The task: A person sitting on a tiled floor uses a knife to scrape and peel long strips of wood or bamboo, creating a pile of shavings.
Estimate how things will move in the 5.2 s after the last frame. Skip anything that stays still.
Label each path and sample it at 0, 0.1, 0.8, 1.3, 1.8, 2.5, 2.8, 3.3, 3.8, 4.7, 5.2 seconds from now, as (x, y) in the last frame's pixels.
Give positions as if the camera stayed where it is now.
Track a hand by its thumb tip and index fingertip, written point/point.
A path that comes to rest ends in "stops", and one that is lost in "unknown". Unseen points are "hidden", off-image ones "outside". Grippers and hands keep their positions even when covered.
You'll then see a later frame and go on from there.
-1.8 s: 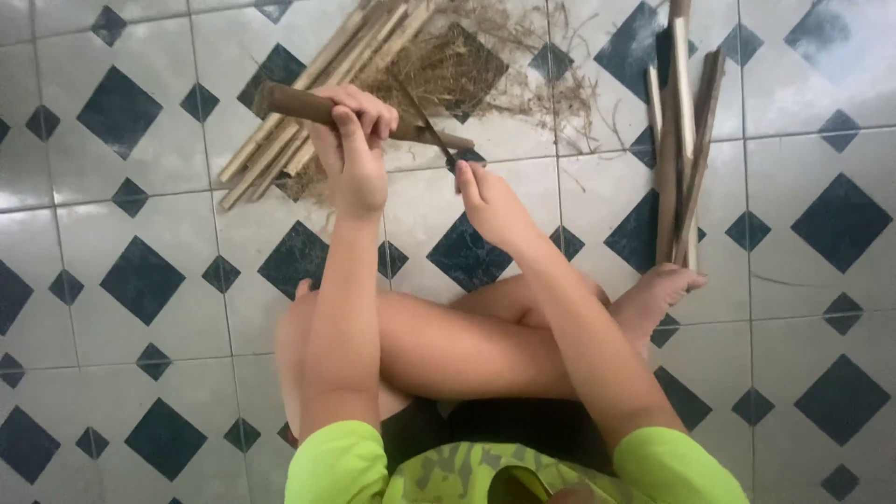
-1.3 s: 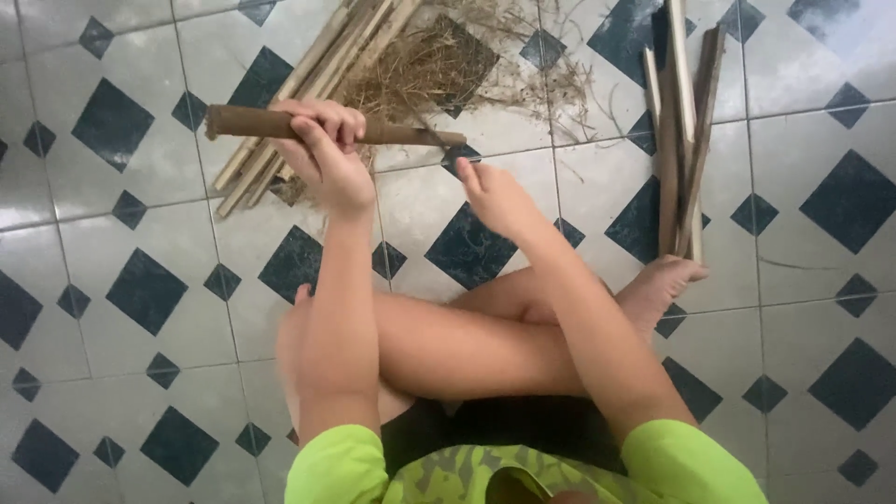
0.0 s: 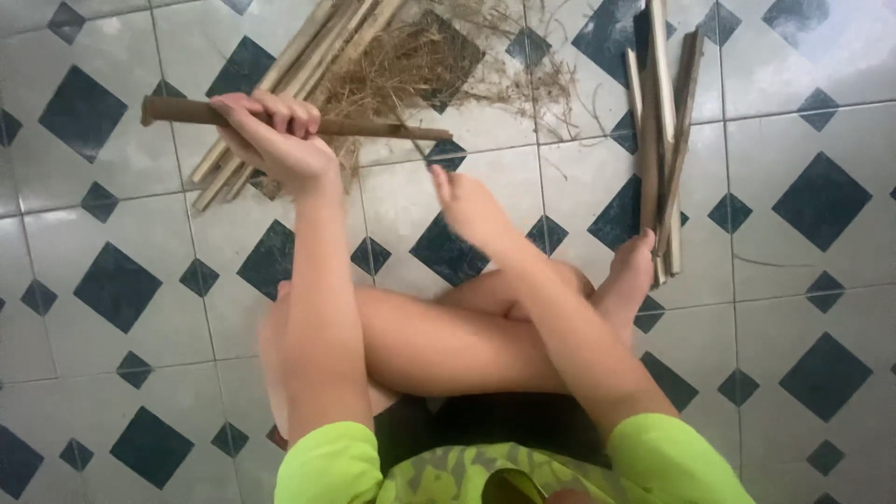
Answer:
brown bamboo strip: (297, 122) (293, 119) (299, 130) (318, 135) (331, 136) (334, 131) (330, 133) (337, 134) (346, 135) (339, 132) (333, 131)
black-handled knife: (424, 155) (431, 155) (438, 151) (441, 150) (425, 153) (426, 145) (419, 145) (421, 147) (418, 148) (432, 152) (446, 145)
left hand: (218, 107)/(255, 112) (212, 104)/(247, 111) (204, 102)/(244, 127) (256, 99)/(280, 141) (278, 97)/(300, 142) (274, 86)/(307, 138) (263, 90)/(301, 147) (267, 93)/(307, 146) (286, 92)/(325, 152) (260, 90)/(297, 145) (260, 94)/(287, 139)
right hand: (434, 173)/(450, 206) (439, 167)/(454, 192) (451, 167)/(459, 192) (450, 167)/(464, 196) (431, 167)/(443, 193) (436, 164)/(443, 194) (432, 162)/(443, 194) (432, 165)/(445, 193) (426, 168)/(442, 191) (439, 168)/(453, 190) (454, 156)/(467, 186)

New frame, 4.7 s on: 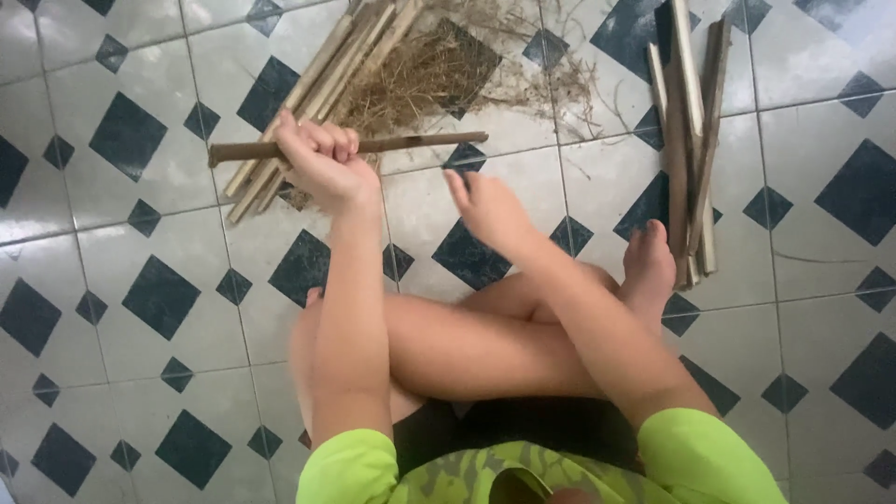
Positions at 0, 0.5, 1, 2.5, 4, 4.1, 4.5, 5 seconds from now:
brown bamboo strip: (349, 146) (343, 145) (348, 147) (375, 158) (344, 141) (344, 141) (340, 136) (328, 127)
black-handled knife: (442, 160) (456, 152) (455, 148) (483, 147) (545, 91) (545, 93) (508, 139) (467, 157)
left hand: (272, 110)/(309, 159) (273, 112)/(300, 154) (310, 115)/(338, 153) (344, 120)/(366, 177) (298, 109)/(329, 120) (298, 109)/(330, 119) (284, 107)/(320, 115) (258, 95)/(299, 103)
right hand: (450, 175)/(465, 196) (465, 162)/(480, 191) (474, 179)/(477, 182) (496, 179)/(507, 178) (535, 117)/(540, 97) (533, 120)/(539, 106) (510, 164)/(550, 137) (573, 75)/(509, 46)

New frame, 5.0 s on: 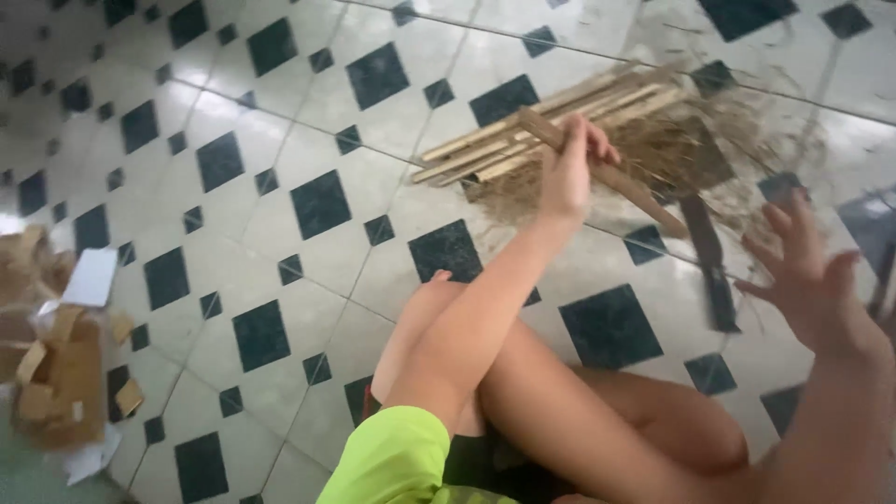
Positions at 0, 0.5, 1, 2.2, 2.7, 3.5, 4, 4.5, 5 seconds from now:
brown bamboo strip: (603, 171) (609, 163) (615, 159) (616, 145) (625, 144) (625, 152) (621, 166) (616, 178) (610, 182)
black-handled knife: (710, 262) (710, 262) (710, 262) (710, 262) (710, 262) (738, 258) (758, 257) (705, 283) (662, 254)
left hand: (574, 120)/(596, 142) (578, 103)/(605, 136) (578, 93)/(600, 115) (570, 75)/(594, 105) (574, 74)/(599, 103) (588, 82)/(604, 106) (604, 99)/(615, 132) (627, 126)/(629, 164) (624, 144)/(621, 182)
right hand: (845, 254)/(784, 199) (723, 273)/(778, 200) (755, 247)/(790, 238) (782, 239)/(793, 240) (766, 244)/(773, 253) (723, 272)/(756, 276) (726, 236)/(739, 243) (691, 252)/(699, 259) (652, 247)/(645, 262)

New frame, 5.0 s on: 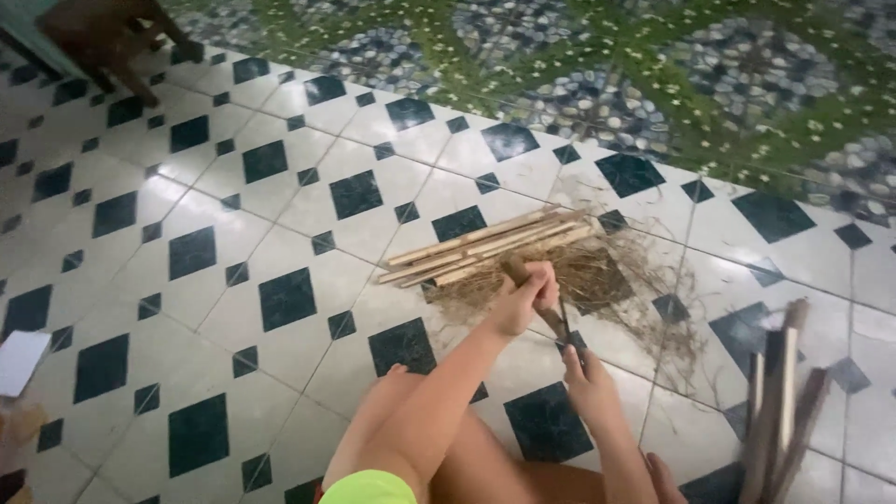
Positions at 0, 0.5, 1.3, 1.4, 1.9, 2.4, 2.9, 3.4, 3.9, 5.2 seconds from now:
black-handled knife: (568, 336) (572, 318) (578, 323) (583, 331) (583, 327) (590, 327) (590, 331) (585, 330) (579, 331) (596, 344)
right hand: (572, 354)/(567, 367) (580, 337)/(562, 362) (582, 338)/(561, 373) (583, 341)/(564, 373) (579, 343)/(560, 372) (580, 346)/(562, 376) (569, 354)/(562, 379) (565, 356)/(564, 381) (582, 346)/(560, 381) (574, 363)/(565, 389)

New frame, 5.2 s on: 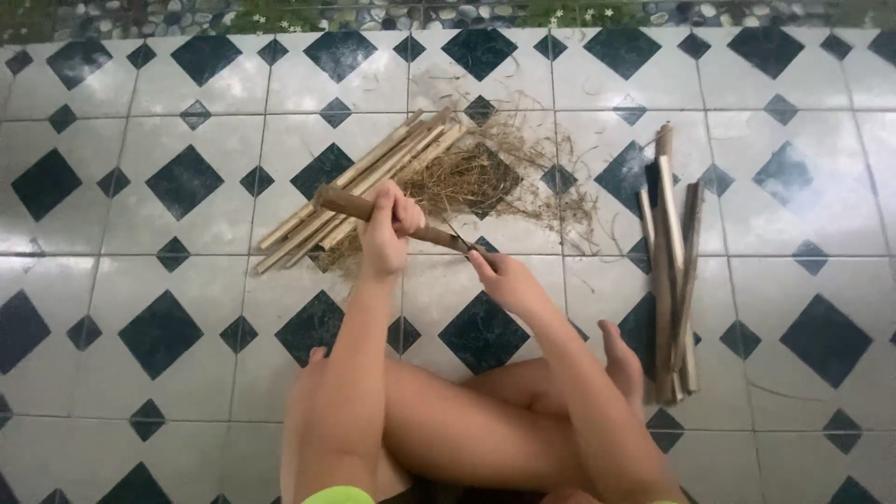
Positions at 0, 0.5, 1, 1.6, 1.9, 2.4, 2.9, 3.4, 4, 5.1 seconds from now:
brown bamboo strip: (400, 223) (405, 225) (408, 225) (394, 223) (401, 233) (399, 239) (391, 235) (394, 236) (397, 235) (382, 205)
black-handled knife: (468, 246) (469, 247) (463, 240) (460, 247) (461, 249) (458, 261) (465, 255) (470, 255) (457, 260) (437, 261)
left hand: (386, 181)/(401, 217) (394, 185)/(405, 223) (393, 185)/(407, 222) (372, 185)/(391, 217) (388, 208)/(403, 234) (382, 202)/(398, 237) (363, 200)/(378, 236) (377, 209)/(375, 236) (372, 206)/(378, 236) (392, 195)/(392, 218)
right hand: (474, 253)/(477, 278) (478, 253)/(479, 271) (470, 249)/(465, 270) (466, 270)/(478, 273) (471, 282)/(481, 290) (468, 285)/(482, 308) (475, 262)/(476, 285) (479, 267)/(483, 309) (476, 270)/(475, 308) (450, 279)/(442, 296)

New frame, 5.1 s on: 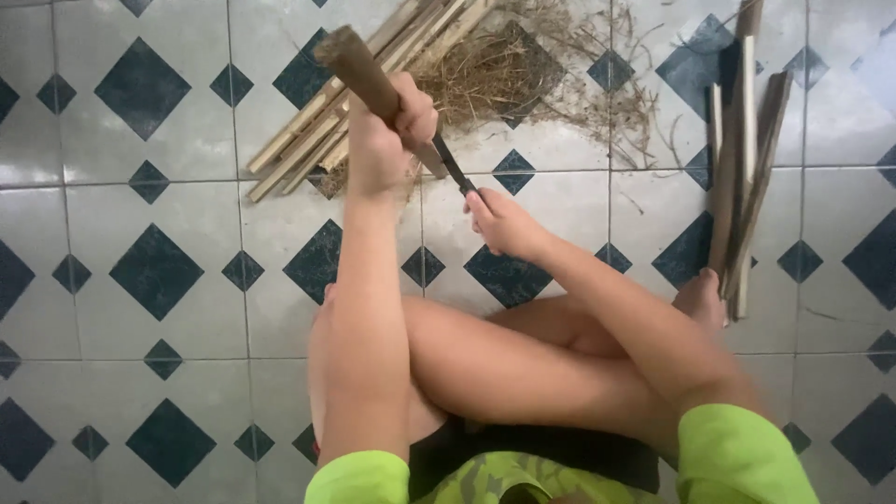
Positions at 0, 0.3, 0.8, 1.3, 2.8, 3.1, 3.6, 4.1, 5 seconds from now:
brown bamboo strip: (389, 106) (388, 111) (369, 96) (374, 98) (429, 88) (424, 77) (399, 91) (407, 127) (397, 155)
black-handled knife: (456, 172) (459, 181) (456, 176) (456, 183) (461, 167) (459, 164) (453, 171) (479, 174) (636, 314)
left hand: (401, 90)/(403, 123) (400, 91)/(401, 134) (368, 77)/(384, 122) (329, 103)/(391, 109) (441, 90)/(455, 94) (438, 85)/(450, 92) (415, 93)/(431, 103) (413, 120)/(431, 144) (395, 132)/(416, 158)
right hand: (473, 194)/(465, 213) (472, 207)/(469, 221) (473, 207)/(469, 225) (474, 208)/(474, 227) (467, 194)/(458, 216) (468, 184)/(457, 208) (466, 194)/(469, 223) (496, 208)/(496, 225) (636, 335)/(594, 349)

